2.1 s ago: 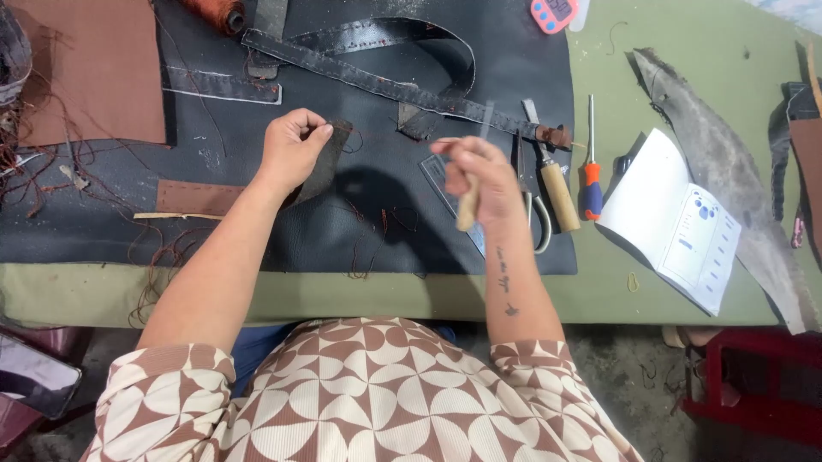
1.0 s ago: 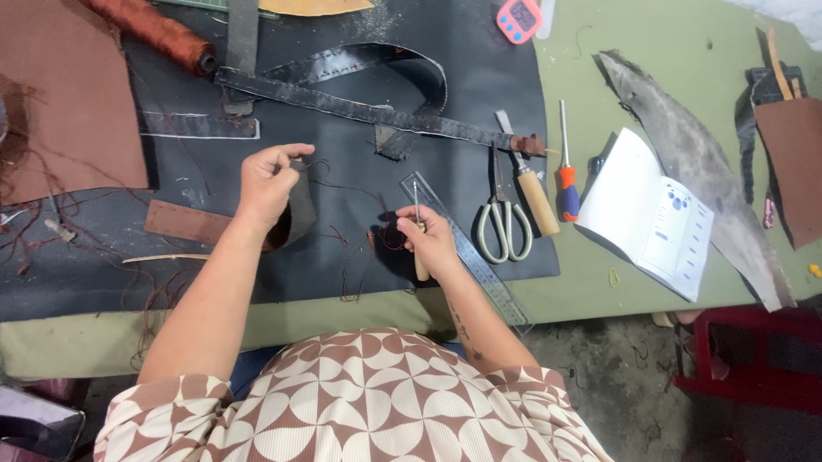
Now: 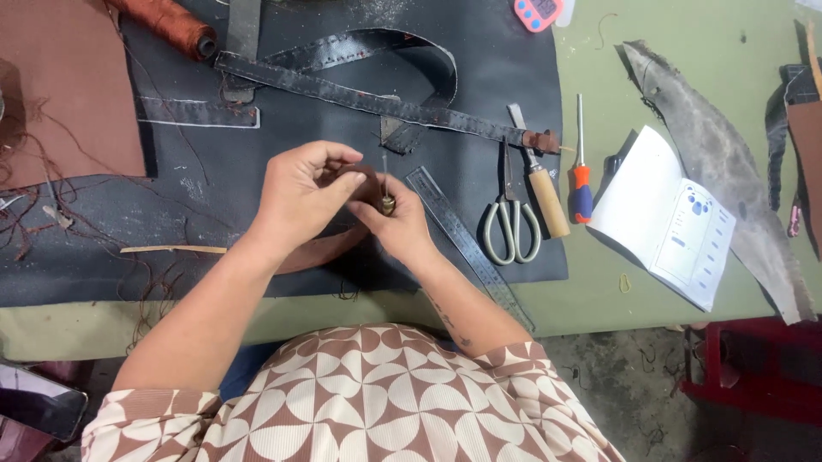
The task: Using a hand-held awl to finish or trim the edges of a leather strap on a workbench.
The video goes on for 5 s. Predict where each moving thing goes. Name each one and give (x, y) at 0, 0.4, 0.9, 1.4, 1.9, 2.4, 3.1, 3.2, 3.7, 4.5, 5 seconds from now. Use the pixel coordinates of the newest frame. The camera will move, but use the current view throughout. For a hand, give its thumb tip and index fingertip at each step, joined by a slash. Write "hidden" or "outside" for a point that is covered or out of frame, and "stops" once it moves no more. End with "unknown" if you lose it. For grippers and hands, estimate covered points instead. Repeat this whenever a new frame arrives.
brown leather strap: (349, 239) (407, 227) (400, 196) (424, 174) (407, 175) (369, 180) stops
awl with pale wooden handle: (387, 203) (428, 220) (445, 201) (461, 186) (453, 175) (349, 215) (346, 208) stops
reddish-brown thread strand: (379, 227) (374, 245) (374, 245) (374, 245) (374, 245) hidden hidden hidden hidden hidden hidden
left hand: (350, 173)/(356, 155) (314, 146)/(324, 125) (319, 149)/(322, 118) (316, 166)/(326, 177) (324, 175)/(332, 162) (305, 165)/(311, 157) (306, 172)/(313, 159) (306, 171)/(312, 159) (305, 170)/(312, 162) stops
right hand: (352, 203)/(359, 183) (397, 235)/(400, 220) (414, 215)/(418, 206) (436, 182)/(436, 172) (423, 178)/(430, 155) (354, 227)/(348, 211) (351, 215)/(343, 193) (351, 215)/(343, 193) (347, 212)/(336, 186) (350, 207)/(334, 190) (352, 205)/(335, 188)

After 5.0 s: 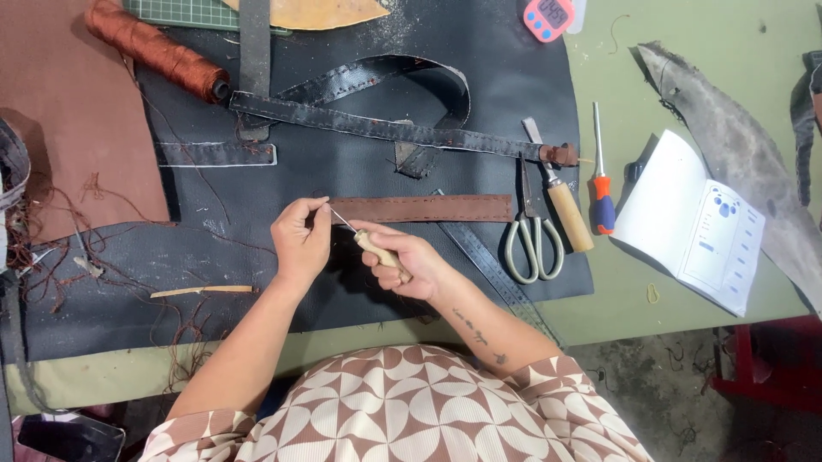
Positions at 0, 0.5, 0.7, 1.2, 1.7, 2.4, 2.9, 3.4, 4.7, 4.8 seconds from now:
brown leather strap: (383, 209) (379, 210) (380, 209) (378, 208) (379, 209) (383, 210) (373, 203) (365, 197) (370, 209) (369, 209)
awl with pale wooden handle: (363, 239) (360, 237) (356, 237) (361, 234) (362, 229) (358, 236) (351, 228) (353, 226) (345, 238) (344, 239)
left hand: (323, 204)/(329, 201) (323, 204)/(327, 202) (318, 202)/(322, 201) (316, 200)/(321, 196) (318, 199)/(324, 197) (325, 201)/(332, 206) (312, 199)/(307, 182) (310, 200)/(309, 190) (310, 201)/(315, 201) (309, 201)/(314, 201)
right hand: (372, 237)/(352, 219) (362, 239)/(348, 223) (363, 238)/(346, 223) (366, 249)/(363, 217) (363, 236)/(355, 216) (363, 239)/(350, 224) (353, 238)/(348, 210) (355, 240)/(349, 214) (347, 247)/(336, 219) (346, 248)/(335, 219)

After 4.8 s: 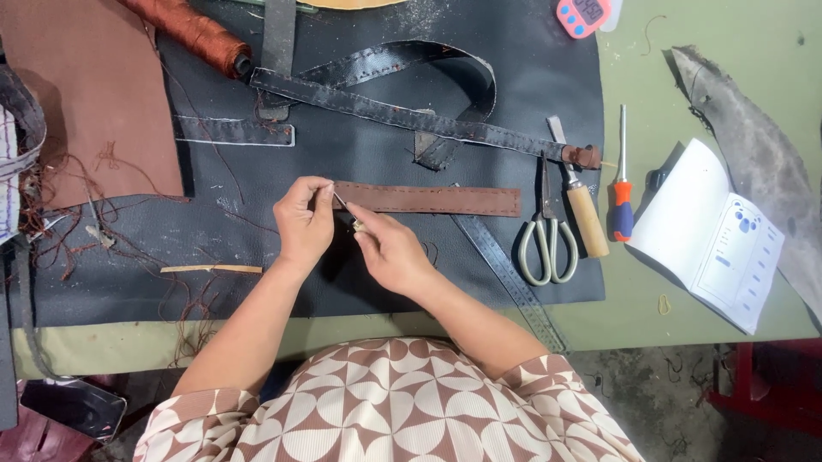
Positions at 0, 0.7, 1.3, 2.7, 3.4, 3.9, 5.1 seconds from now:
brown leather strap: (385, 198) (375, 178) (374, 193) (378, 184) (379, 182) (380, 180) (372, 176)
awl with pale wooden handle: (358, 226) (355, 214) (358, 220) (359, 218) (353, 218) (356, 219) (344, 207)
left hand: (325, 185)/(330, 185) (321, 182)/(317, 174) (325, 182)/(334, 182) (319, 177)/(317, 177) (314, 175)/(315, 171) (319, 178)/(322, 181) (312, 174)/(306, 161)
right hand: (360, 235)/(351, 206) (356, 228)/(353, 199) (359, 227)/(349, 199) (370, 227)/(358, 199) (357, 232)/(353, 199) (359, 230)/(349, 201) (351, 213)/(336, 189)

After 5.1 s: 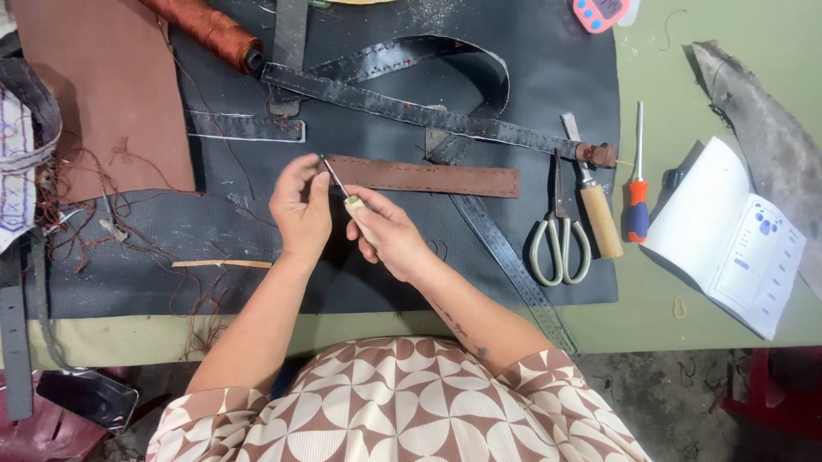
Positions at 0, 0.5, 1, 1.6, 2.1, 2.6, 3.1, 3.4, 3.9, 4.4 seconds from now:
brown leather strap: (383, 175) (369, 170) (368, 192) (367, 192) (369, 193) (368, 185) (384, 179) (390, 180) (380, 191) (376, 191)
awl with pale wooden handle: (355, 205) (348, 218) (356, 215) (356, 215) (351, 217) (351, 210) (388, 227) (397, 234) (385, 242) (382, 236)
left hand: (322, 173)/(317, 159) (320, 170)/(334, 165) (326, 173)/(340, 180) (326, 174)/(340, 179) (327, 176)/(341, 179) (330, 183)/(341, 171) (340, 188)/(347, 170) (372, 209)/(384, 190) (344, 188)/(352, 188) (315, 207)/(313, 182)
right hand: (361, 211)/(347, 187) (353, 224)/(340, 203) (359, 221)/(345, 191) (359, 218)/(345, 190) (353, 226)/(343, 193) (354, 219)/(342, 189) (381, 235)/(378, 218) (390, 232)/(382, 221) (379, 247)/(370, 224) (373, 236)/(365, 218)

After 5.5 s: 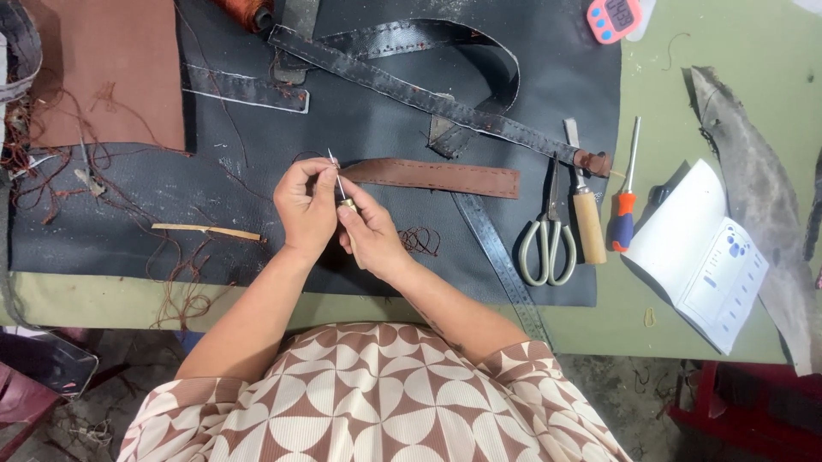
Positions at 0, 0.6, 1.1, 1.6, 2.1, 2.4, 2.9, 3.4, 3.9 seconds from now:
awl with pale wooden handle: (347, 205) (357, 213) (360, 214) (361, 212) (364, 213) (367, 212) (364, 212) (355, 208) (365, 210)
reddish-brown thread strand: hidden hidden (338, 167) (277, 147) (207, 158) stops
left hand: (330, 166)/(331, 172) (319, 163)/(319, 147) (328, 165)/(337, 163) (208, 130)/(212, 125) (306, 170)/(307, 162) (355, 180)/(349, 157) (350, 169)/(349, 169) (327, 161)/(334, 166) (332, 160)/(337, 163)
right hand: (344, 207)/(335, 177) (349, 218)/(346, 184) (354, 217)/(348, 191) (355, 215)/(349, 191) (358, 214)/(352, 190) (363, 211)/(358, 189) (363, 209)/(352, 196) (353, 206)/(342, 192) (361, 209)/(354, 191)

